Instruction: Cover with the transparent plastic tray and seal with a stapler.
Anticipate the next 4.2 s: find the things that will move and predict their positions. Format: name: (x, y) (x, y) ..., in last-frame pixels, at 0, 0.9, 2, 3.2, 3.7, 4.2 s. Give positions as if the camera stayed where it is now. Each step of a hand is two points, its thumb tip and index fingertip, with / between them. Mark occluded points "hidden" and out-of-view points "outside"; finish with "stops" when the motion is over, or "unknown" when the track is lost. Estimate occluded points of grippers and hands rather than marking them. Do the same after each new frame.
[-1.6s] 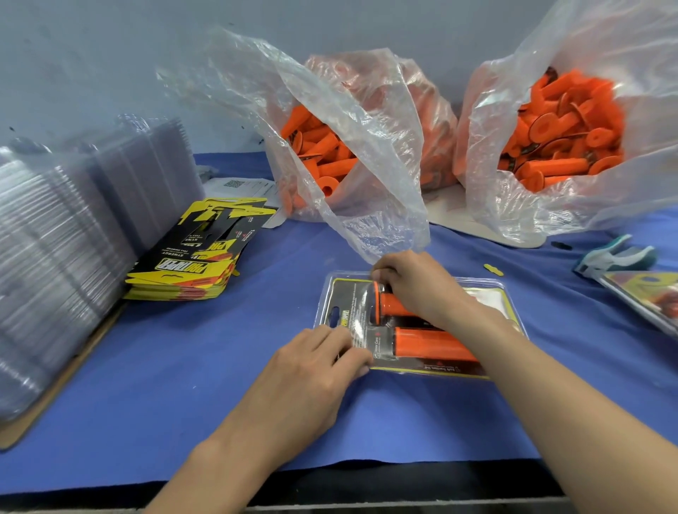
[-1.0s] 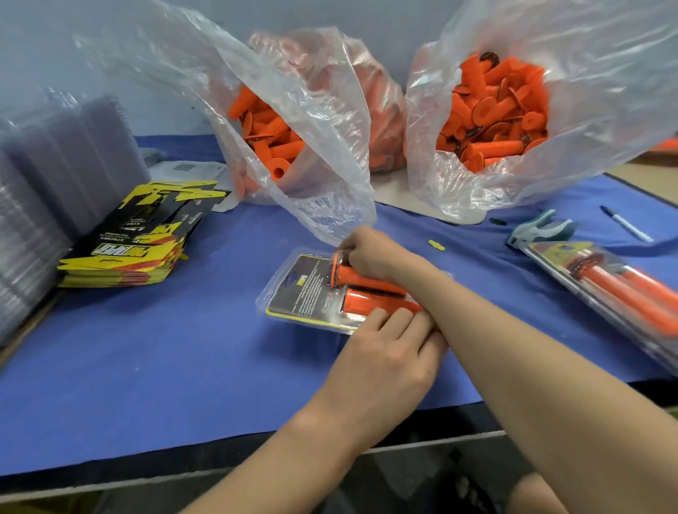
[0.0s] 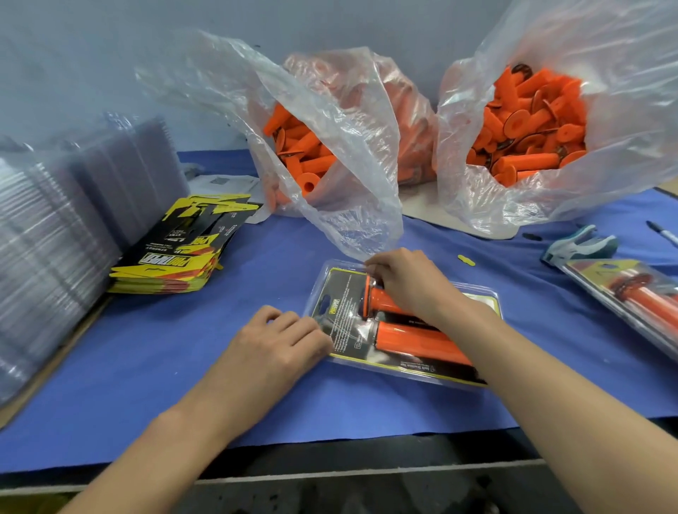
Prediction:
blister package of orange handle grips: (403, 325) hidden (430, 309) (433, 309) (437, 312) (461, 311)
teal and white stapler: (579, 248) (595, 247) (343, 393) (362, 378) (370, 370) (397, 355)
left hand: (322, 339)/(318, 350) (618, 232)/(581, 234) (358, 342)/(395, 375) (396, 336)/(388, 363) (408, 364)/(400, 326) (435, 352)/(427, 321)

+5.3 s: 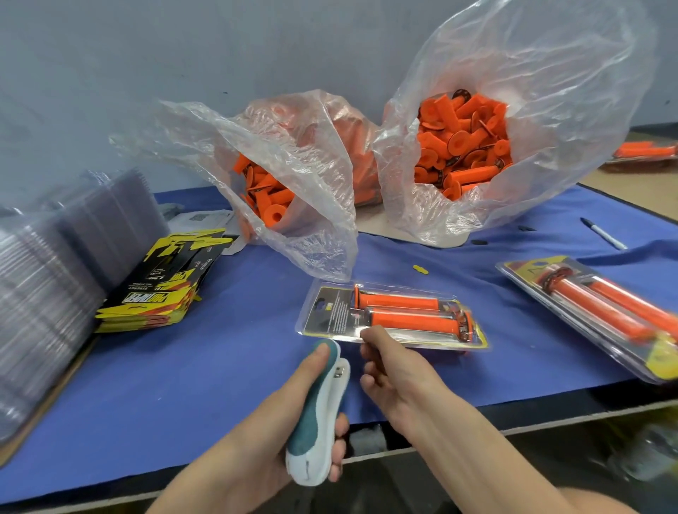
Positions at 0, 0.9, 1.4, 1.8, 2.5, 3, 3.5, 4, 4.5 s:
blister package of orange handle grips: (392, 317) (389, 318) (384, 316) (385, 316) (375, 326) (391, 307) (395, 307) (374, 310) (359, 304)
teal and white stapler: (318, 411) (327, 375) (327, 374) (331, 382) (203, 420) (251, 355) (328, 328) (330, 354) (344, 387)
left hand: (341, 352)/(350, 422) (348, 319)/(355, 379) (346, 322)/(354, 374) (348, 319)/(350, 377) (235, 363)/(239, 418) (250, 305)/(282, 322) (340, 289)/(363, 312) (337, 313)/(352, 332) (359, 328)/(376, 386)
right hand: (355, 336)/(358, 343) (351, 340)/(352, 356) (349, 329)/(339, 354) (333, 318)/(337, 356) (347, 360)/(340, 351) (438, 290)/(443, 272) (395, 348)/(380, 350) (395, 339)/(386, 336) (380, 336)/(379, 347)

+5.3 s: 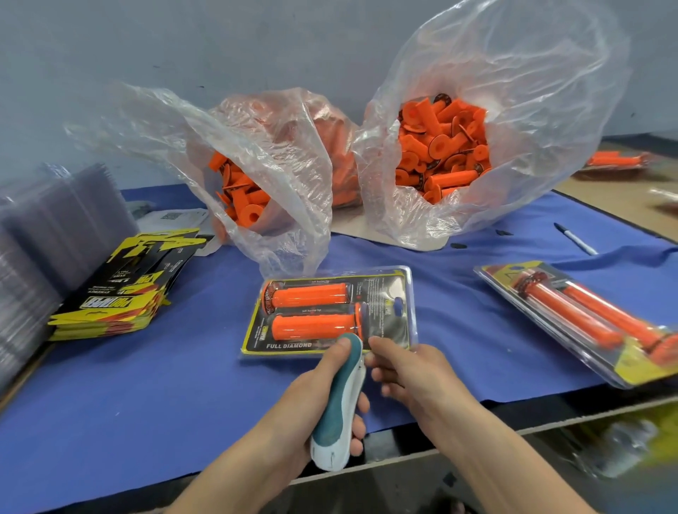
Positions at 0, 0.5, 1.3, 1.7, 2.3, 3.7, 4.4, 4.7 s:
blister package of orange handle grips: (331, 314) (329, 315) (314, 321) (314, 316) (308, 319) (520, 207) outside outside
teal and white stapler: (339, 402) (341, 403) (355, 391) (354, 390) (341, 401) (190, 385) stops
left hand: (355, 336)/(376, 394) (359, 337)/(375, 405) (374, 330)/(392, 382) (377, 327)/(393, 375) (366, 336)/(376, 395) (461, 204)/(467, 214) (609, 270)/(632, 266) (631, 247)/(620, 255)
right hand: (367, 338)/(366, 353) (380, 339)/(371, 344) (386, 323)/(380, 354) (354, 324)/(346, 356) (372, 332)/(348, 352) (613, 187)/(574, 204) outside outside

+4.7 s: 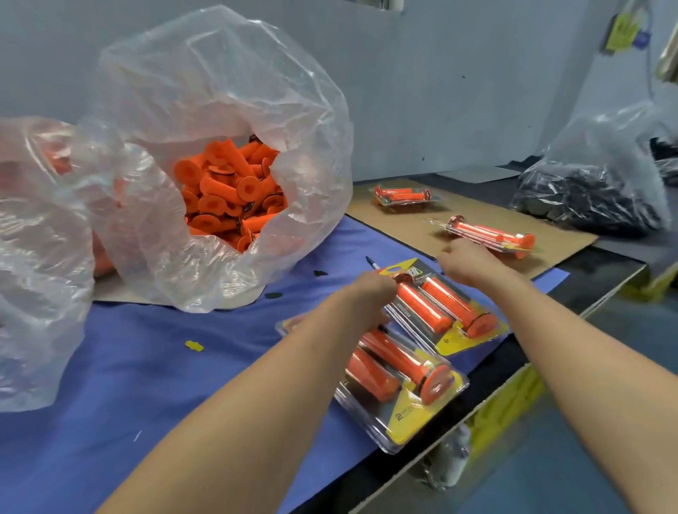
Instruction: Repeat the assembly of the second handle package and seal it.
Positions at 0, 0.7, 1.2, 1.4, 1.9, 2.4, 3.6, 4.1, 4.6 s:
blister package of orange handle grips: (440, 307) (251, 316) stops
left hand: (401, 282)/(398, 289) outside outside outside unknown
right hand: (447, 258)/(443, 270) outside outside outside outside outside unknown

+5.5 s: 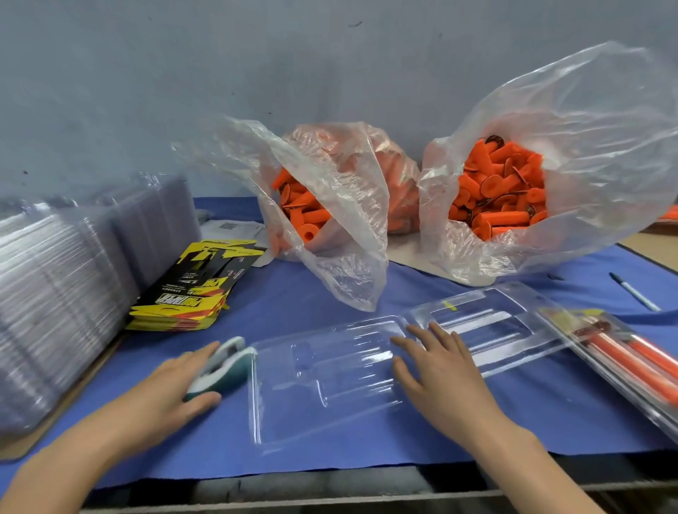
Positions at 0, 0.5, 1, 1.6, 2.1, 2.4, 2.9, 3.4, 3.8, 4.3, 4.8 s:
teal and white stapler: (216, 372) (221, 349) stops
clear plastic clamshell tray: (411, 355) (389, 369) (400, 368) stops
black and yellow insert card: hidden hidden hidden (214, 261) (324, 263) (349, 298) (357, 273) (357, 341) (372, 322) (301, 282) (247, 281)
black and yellow insert card: hidden hidden hidden (216, 261) (325, 262) (350, 298) (358, 272) (358, 340) (372, 321) (300, 281) (242, 281)
left hand: (219, 396)/(221, 338) (206, 342)/(198, 319) (211, 310)/(206, 304) (169, 269)/(168, 268) (254, 280)/(259, 285) (287, 308)/(290, 314) (270, 296)/(273, 301) (273, 346)/(263, 357) (275, 337)/(280, 327) (258, 322)/(254, 328) (227, 297)/(243, 302)
right hand: (395, 355)/(388, 329) (377, 330)/(375, 313) (395, 301)/(388, 286) (392, 298)/(385, 278) (378, 258)/(364, 249) (397, 269)/(380, 261) (398, 284)/(393, 269) (392, 291)/(403, 257) (387, 297)/(384, 273) (352, 271)/(354, 262) (202, 362)/(218, 283)

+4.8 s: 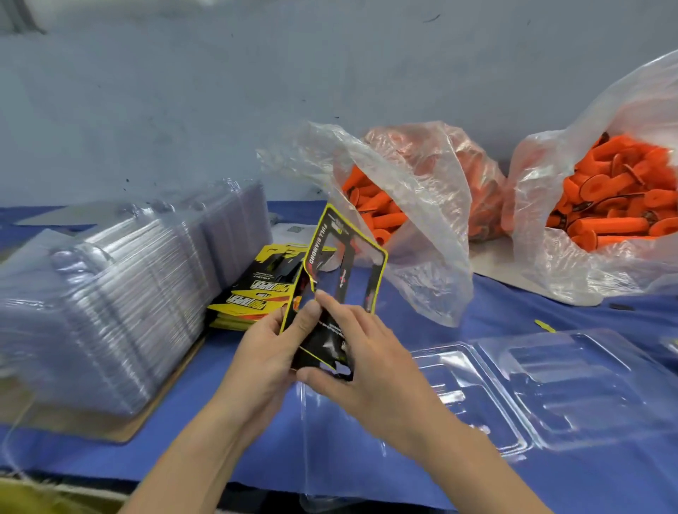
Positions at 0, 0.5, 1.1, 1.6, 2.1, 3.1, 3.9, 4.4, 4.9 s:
clear plastic clamshell tray: (496, 401) (496, 401) (496, 401) (496, 401) (496, 401) (496, 401) (499, 401) (512, 397) (513, 394)
black and yellow insert card: (337, 291) (347, 300) (404, 283) (470, 238) (509, 248) (378, 410) (397, 400) (410, 394) (411, 389)
black and yellow insert card: (335, 291) (315, 327) (300, 330) (259, 270) (290, 282) (279, 287) stops
left hand: (319, 307)/(329, 311) (292, 276)/(317, 298) (263, 298)/(264, 314) (211, 249)/(221, 273) (273, 254)/(250, 248) (303, 368)/(306, 394) (331, 382)/(328, 361) (352, 388)/(351, 364) (402, 373)/(401, 340)
right hand: (295, 374)/(309, 291) (343, 313)/(333, 332) (432, 260)/(455, 298) (532, 234)/(518, 264) (562, 238)/(539, 260) (498, 342)/(482, 310) (481, 366)/(468, 353) (494, 362)/(484, 353) (427, 361)/(417, 336)

